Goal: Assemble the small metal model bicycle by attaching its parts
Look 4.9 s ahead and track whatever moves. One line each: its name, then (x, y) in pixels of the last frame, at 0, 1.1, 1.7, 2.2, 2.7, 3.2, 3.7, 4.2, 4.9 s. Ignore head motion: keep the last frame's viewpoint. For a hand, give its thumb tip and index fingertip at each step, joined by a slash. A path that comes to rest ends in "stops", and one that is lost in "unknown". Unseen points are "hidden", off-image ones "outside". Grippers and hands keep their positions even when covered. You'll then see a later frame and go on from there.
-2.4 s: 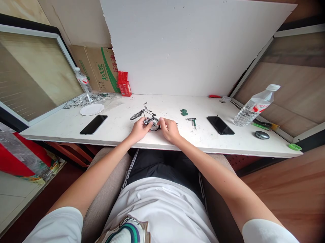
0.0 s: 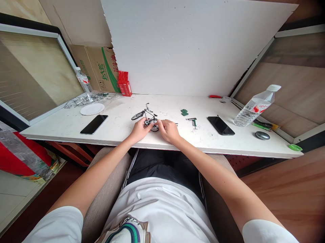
small metal model bicycle: (146, 117) (146, 117) (146, 118) (146, 118) (146, 118) (145, 118) (146, 118) (146, 118) (140, 116)
small black screwdriver: (177, 124) (177, 124) (177, 124) (177, 124) (177, 124) (177, 124) (177, 124) (174, 122) (158, 128)
left hand: (155, 123)/(151, 124) (154, 123)/(150, 124) (153, 123)/(150, 124) (154, 123)/(150, 124) (154, 124)/(150, 124) (154, 124)/(151, 123) (154, 124)/(150, 123) (154, 124)/(151, 123) (148, 116)/(144, 119)
right hand: (157, 120)/(156, 127) (156, 126)/(155, 125) (155, 125)/(156, 124) (156, 126)/(155, 124) (156, 126)/(156, 125) (158, 122)/(158, 123) (175, 125)/(170, 122) (176, 124)/(172, 123) (161, 118)/(157, 118)

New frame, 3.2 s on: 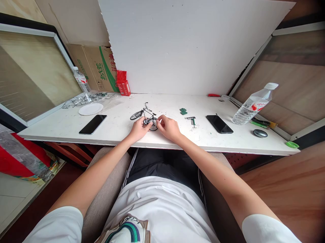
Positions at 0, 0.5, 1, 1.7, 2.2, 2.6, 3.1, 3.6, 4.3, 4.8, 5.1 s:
small black screwdriver: (175, 122) (175, 122) (173, 121) (158, 127) stops
left hand: (154, 123)/(150, 122) (153, 123)/(150, 122) (153, 123)/(150, 122) (148, 115)/(143, 118) (150, 116)/(147, 118) (147, 115)/(145, 117) (149, 115)/(145, 117) stops
right hand: (157, 121)/(158, 122) (175, 124)/(170, 121) (175, 123)/(171, 122) (160, 117)/(157, 117) (157, 121)/(157, 121) (158, 121)/(158, 122) (157, 122)/(158, 124) (158, 121)/(156, 123) (160, 122)/(157, 125) (158, 122)/(156, 124) (157, 123)/(154, 123)

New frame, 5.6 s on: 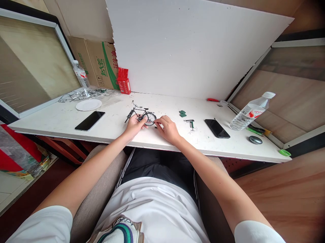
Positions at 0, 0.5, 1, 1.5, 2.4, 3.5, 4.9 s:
left hand: (150, 117)/(144, 118) (150, 118)/(144, 118) (148, 118)/(144, 118) (153, 121)/(146, 119) (153, 123)/(146, 120) (153, 125)/(145, 119) (153, 126)/(146, 119)
right hand: (157, 123)/(154, 123) (156, 123)/(153, 124) (153, 127)/(151, 125) (162, 117)/(161, 121) (164, 122)/(163, 121) (163, 121)/(161, 123) (164, 122)/(161, 124)

